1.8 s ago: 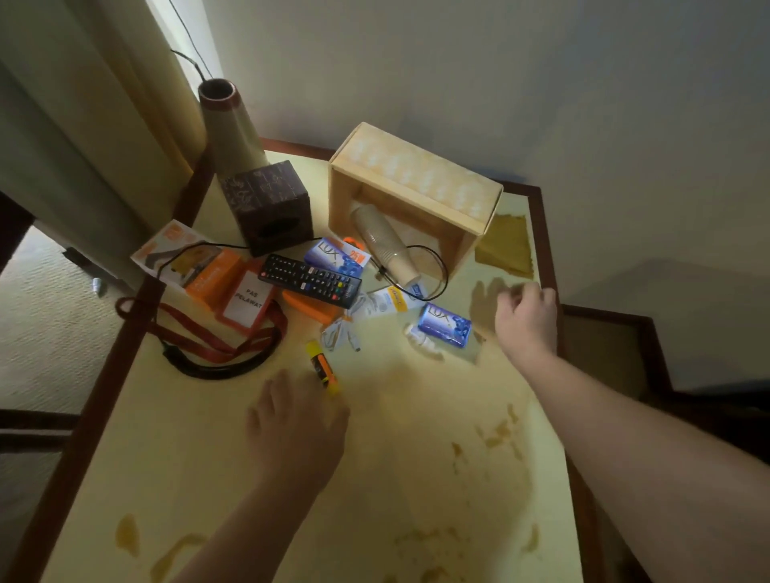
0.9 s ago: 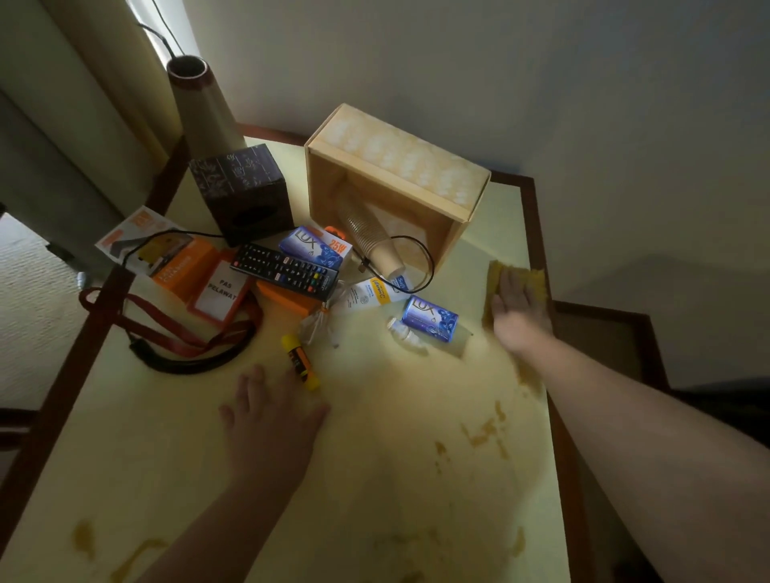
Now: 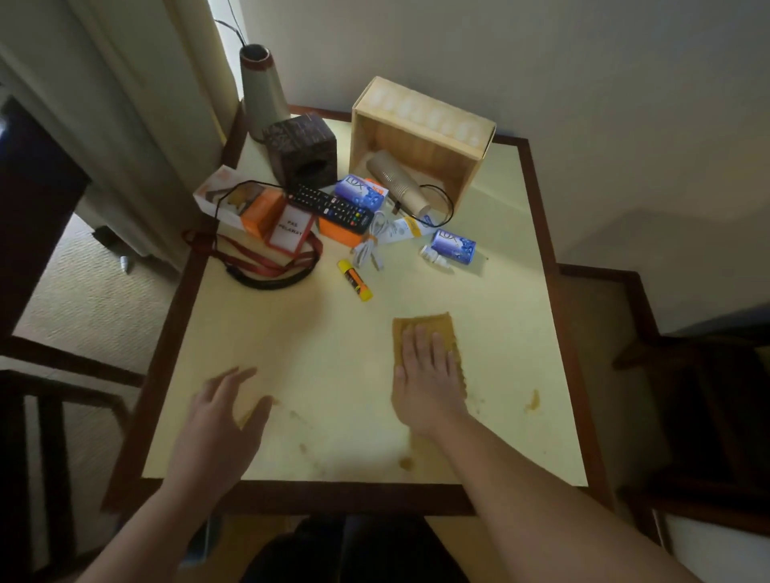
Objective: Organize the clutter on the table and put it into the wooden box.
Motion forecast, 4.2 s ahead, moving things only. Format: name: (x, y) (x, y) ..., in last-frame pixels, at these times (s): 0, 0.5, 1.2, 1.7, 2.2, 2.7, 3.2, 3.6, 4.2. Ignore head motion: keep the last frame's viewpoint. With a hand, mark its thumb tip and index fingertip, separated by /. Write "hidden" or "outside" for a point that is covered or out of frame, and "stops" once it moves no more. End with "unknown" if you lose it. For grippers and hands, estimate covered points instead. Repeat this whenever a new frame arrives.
yellow rag: (427, 353) (401, 362) (236, 357) (239, 416) (246, 425) (447, 359) (439, 383) (492, 337) (371, 354)
left hand: (272, 397)/(256, 366) (254, 471)/(172, 428) (231, 481)/(148, 438) (206, 504)/(139, 456) (188, 437)/(176, 413) (289, 414)/(278, 387) (335, 396)/(320, 366) (333, 396)/(317, 365) (283, 420)/(257, 387)
right hand: (401, 363)/(412, 328) (373, 366)/(389, 331) (227, 379)/(209, 345) (247, 446)/(218, 413) (235, 458)/(219, 416) (428, 365)/(437, 330) (420, 405)/(414, 366) (465, 340)/(473, 310) (361, 380)/(339, 354)

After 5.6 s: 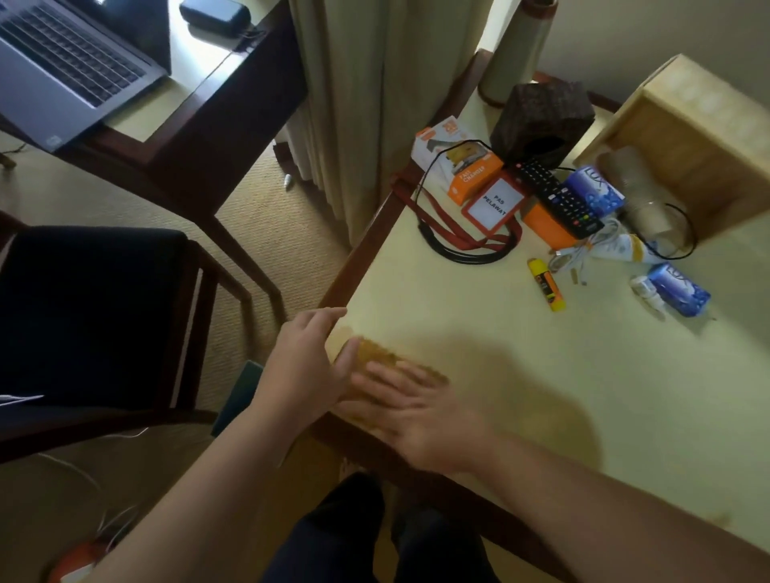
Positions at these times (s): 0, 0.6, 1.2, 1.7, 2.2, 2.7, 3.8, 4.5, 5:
yellow rag: (387, 375) (507, 413) (746, 433) (561, 426) (709, 476) (644, 516) (721, 421) (627, 339) (679, 385)
left hand: (359, 337)/(346, 303) (482, 322)/(469, 298) (483, 334)/(467, 302) (488, 335)/(469, 303) (484, 334)/(466, 303) stops
right hand: (378, 422)/(346, 392) (496, 452)/(474, 413) (711, 422)/(738, 401) (537, 460)/(531, 411) (669, 449)/(712, 441) (610, 537)/(627, 491) (691, 412)/(708, 382) (604, 346)/(610, 312) (653, 387)/(656, 355)

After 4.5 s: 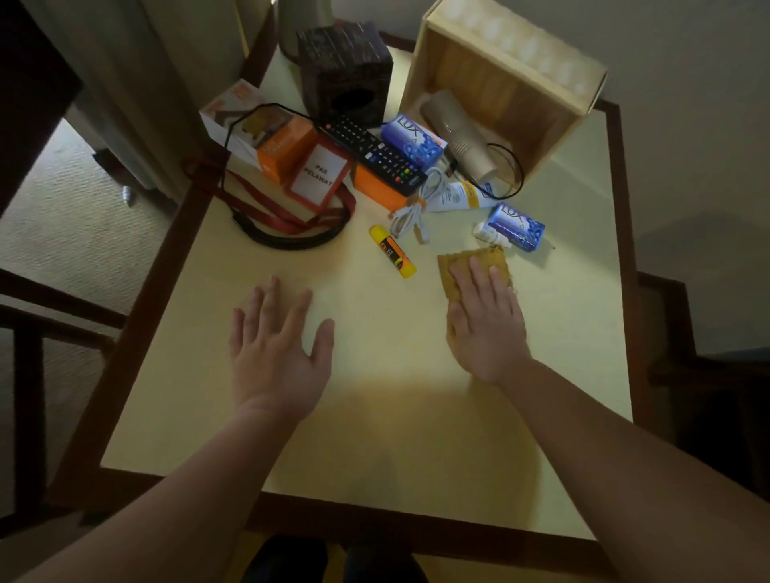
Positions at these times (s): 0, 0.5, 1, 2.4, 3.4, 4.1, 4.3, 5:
yellow rag: (478, 288) (530, 321) (427, 416) (196, 303) (598, 360) (588, 221) (581, 173) (579, 344)
left hand: (326, 321)/(304, 288) (325, 322)/(303, 290) (328, 326)/(305, 293) (64, 379)/(53, 335) (407, 360)/(392, 331) (457, 337)/(427, 303) stops
right hand: (458, 302)/(458, 265) (508, 330)/(507, 296) (422, 465)/(393, 432) (170, 336)/(151, 291) (586, 385)/(573, 348) (566, 227)/(568, 201) (563, 179)/(564, 156) (555, 357)/(550, 320)

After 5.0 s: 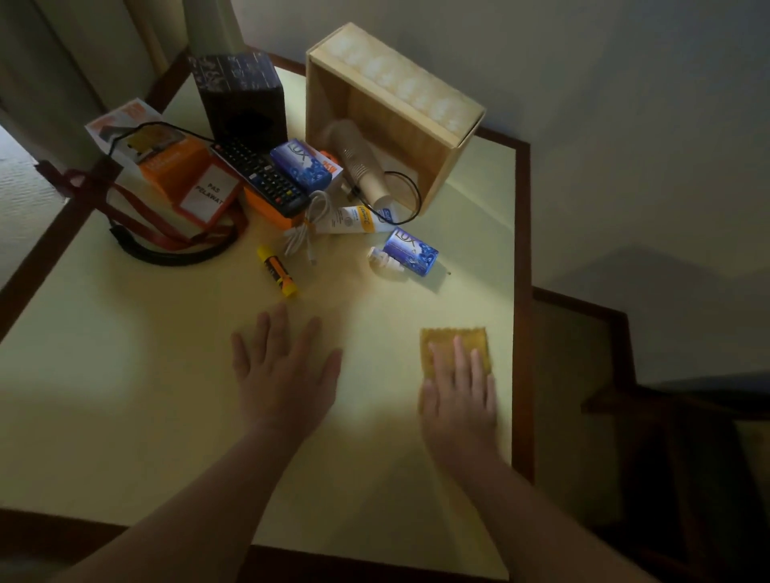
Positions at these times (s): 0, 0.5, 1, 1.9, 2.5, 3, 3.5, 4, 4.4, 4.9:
yellow rag: (457, 368) (364, 337) (202, 396) (144, 342) (460, 375) (486, 371) (482, 216) (479, 189) (484, 194) (484, 194)
left hand: (332, 358)/(312, 326) (212, 414)/(218, 379) (43, 422)/(45, 373) (4, 369)/(8, 339) (264, 363)/(253, 327) (304, 346)/(279, 313) (304, 349)/(279, 319) (304, 338)/(279, 318) (301, 350)/(278, 319) (335, 93)/(295, 38)
right hand: (432, 380)/(434, 343) (341, 348)/(344, 306) (156, 411)/(191, 368) (142, 379)/(117, 337) (432, 380)/(441, 345) (478, 403)/(457, 373) (463, 223)/(465, 200) (458, 193)/(465, 173) (453, 228)/(463, 199) (432, 161)/(478, 129)

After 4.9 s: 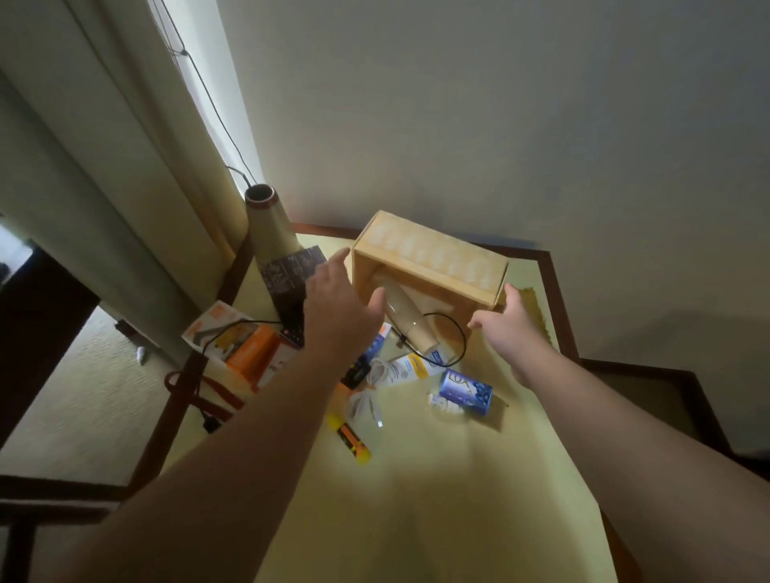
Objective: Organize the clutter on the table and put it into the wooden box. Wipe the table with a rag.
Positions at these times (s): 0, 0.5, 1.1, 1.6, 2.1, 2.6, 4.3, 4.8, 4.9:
wooden box: (427, 276) (440, 260) (437, 278) (378, 542) outside (347, 565) (365, 569) (356, 576) (355, 573)
orange and white charger box: (233, 340) (233, 340) (233, 340) (233, 340) (233, 340) (233, 340) (220, 333) (218, 349) (218, 352)
left hand: (385, 289)/(347, 252) (395, 257)/(378, 242) (374, 320)/(344, 282) outside/(237, 518) outside/(224, 535) outside/(233, 524) (243, 346)/(196, 353) unknown
right hand: (475, 321)/(508, 281) (477, 323)/(519, 270) (507, 363)/(564, 283) outside/(513, 510) outside/(440, 544) outside/(451, 526) (382, 489)/(368, 488) stops

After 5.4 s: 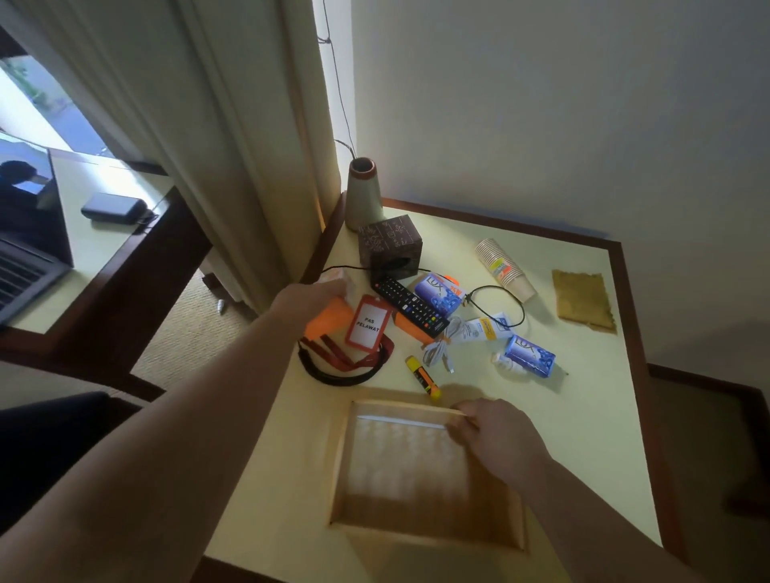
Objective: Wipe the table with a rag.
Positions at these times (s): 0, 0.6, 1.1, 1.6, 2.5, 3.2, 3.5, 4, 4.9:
orange and white charger box: (327, 307) (382, 445) (390, 463) (392, 460) (397, 449) stops
black remote control: (410, 305) (410, 305) (410, 305) (410, 305) (410, 305) (403, 303) (403, 299) (424, 337) (544, 450)
left hand: (346, 284)/(326, 296) (419, 491)/(363, 453) (424, 507)/(363, 463) (399, 516)/(365, 459) (403, 447)/(349, 392) (436, 461)/(400, 395) (426, 459)/(396, 395) (429, 447)/(400, 392) (439, 452)/(405, 399)
right hand: (456, 415)/(451, 418) (484, 438)/(468, 409) (493, 456)/(470, 407) (489, 448)/(467, 404) (494, 454)/(469, 404) (413, 340)/(417, 320) (401, 322)/(414, 298) (440, 373)/(444, 348) (549, 497)/(561, 454)

